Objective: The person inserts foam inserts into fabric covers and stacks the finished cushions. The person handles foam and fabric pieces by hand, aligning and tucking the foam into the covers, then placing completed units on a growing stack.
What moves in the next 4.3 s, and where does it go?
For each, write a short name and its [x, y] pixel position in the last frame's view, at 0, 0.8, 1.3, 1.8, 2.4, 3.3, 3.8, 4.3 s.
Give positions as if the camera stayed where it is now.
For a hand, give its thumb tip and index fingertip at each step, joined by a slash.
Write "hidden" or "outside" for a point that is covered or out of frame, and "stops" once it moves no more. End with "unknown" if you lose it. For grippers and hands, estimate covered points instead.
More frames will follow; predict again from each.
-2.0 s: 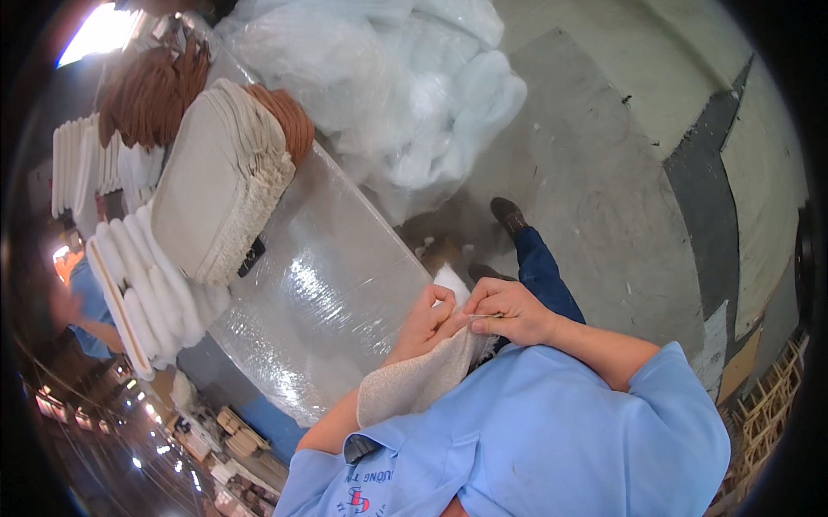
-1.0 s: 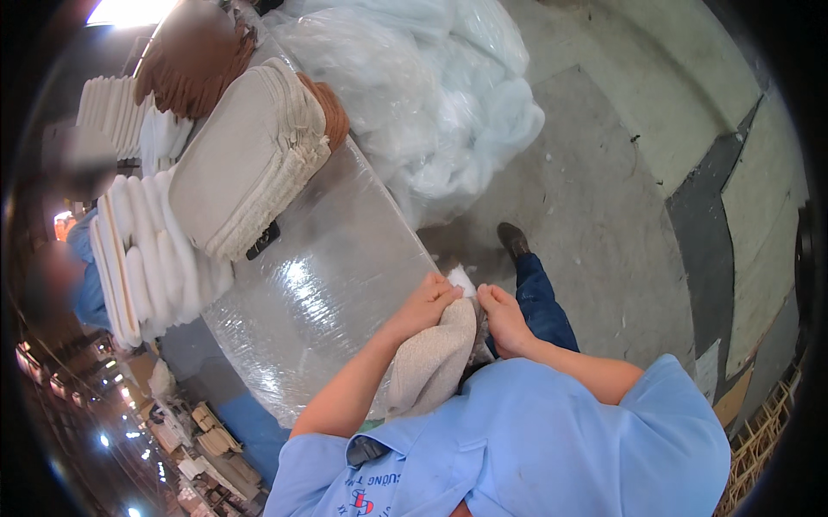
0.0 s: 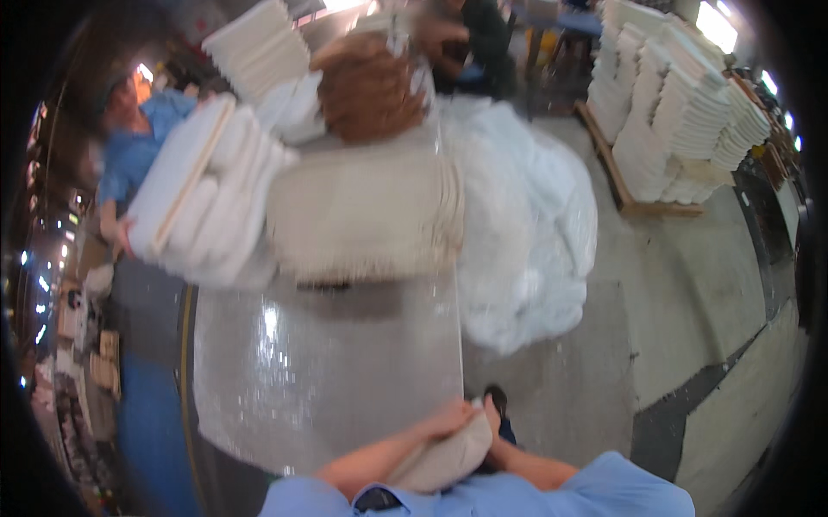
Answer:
beige fabric cushion cover with foam insert: [448, 456] [440, 470] [428, 473] [419, 468] [417, 475] [408, 461] [393, 420] [440, 439]
left hand: [481, 410]/[470, 422] [426, 422]/[420, 423] [409, 434]/[402, 430] outside [423, 490]/[408, 477] [411, 483]/[407, 471] [354, 417]/[353, 408] [431, 419]/[430, 417]
right hand: [488, 391]/[470, 403] [497, 399]/[467, 409] [486, 403]/[472, 413] [422, 431]/[433, 414] [410, 425]/[421, 415] [373, 446]/[385, 444] [378, 404]/[370, 411] [462, 418]/[449, 412]

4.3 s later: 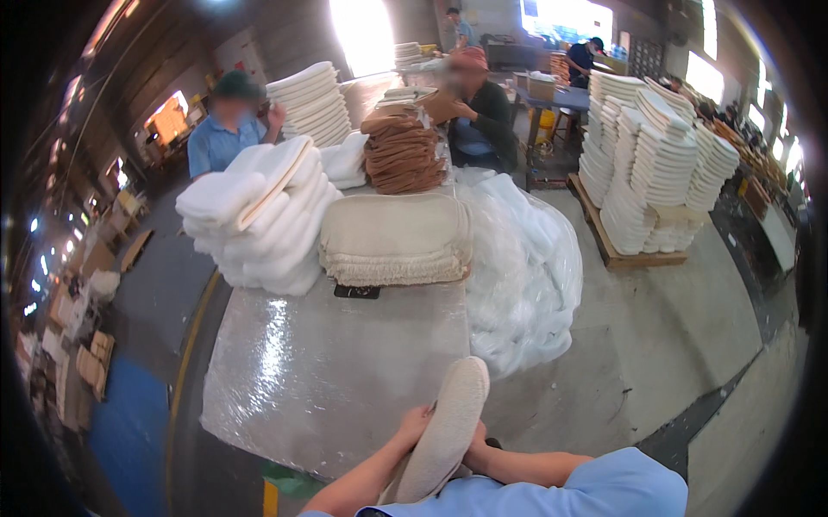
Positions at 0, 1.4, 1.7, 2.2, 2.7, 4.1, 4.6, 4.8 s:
beige fabric cushion cover with foam insert: [444, 429] [461, 436] [467, 434] [467, 434] [467, 449] [455, 465] [437, 465] [443, 460]
left hand: [437, 405]/[434, 410] [449, 385]/[452, 395] [455, 379]/[455, 390] [472, 372]/[466, 381] [489, 393]/[485, 395] [485, 416]/[477, 415] [470, 415]/[460, 415] [478, 412]/[468, 412]
right hand: [463, 408]/[451, 406] [496, 382]/[476, 394] [486, 402]/[469, 406] [472, 416]/[461, 418] [497, 423]/[497, 420] [490, 415]/[487, 421] [471, 410]/[472, 416] [479, 408]/[476, 415]

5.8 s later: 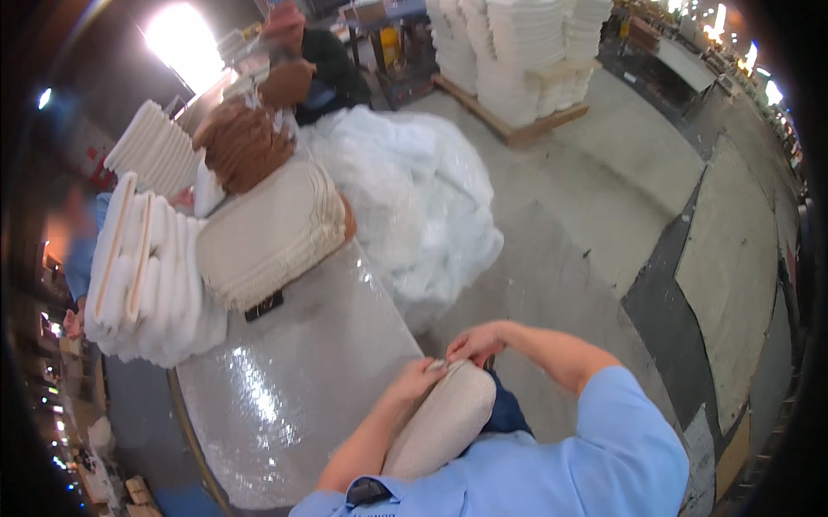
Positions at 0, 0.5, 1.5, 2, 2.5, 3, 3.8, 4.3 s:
beige fabric cushion cover with foam insert: [442, 421] [452, 433] [471, 433] [456, 427] [458, 425] [465, 423] [489, 412] [459, 409]
left hand: [445, 370]/[442, 375] [448, 370]/[447, 369] [468, 371]/[464, 375] [462, 359]/[461, 357] [483, 369]/[490, 365] [476, 372]/[474, 383] [472, 358]/[466, 336] [483, 392]/[489, 367]
right hand: [446, 362]/[446, 368] [460, 357]/[467, 358] [472, 378]/[471, 383] [468, 380]/[466, 385] [511, 356]/[479, 360] [492, 350]/[484, 373] [473, 353]/[468, 364] [502, 363]/[485, 378]

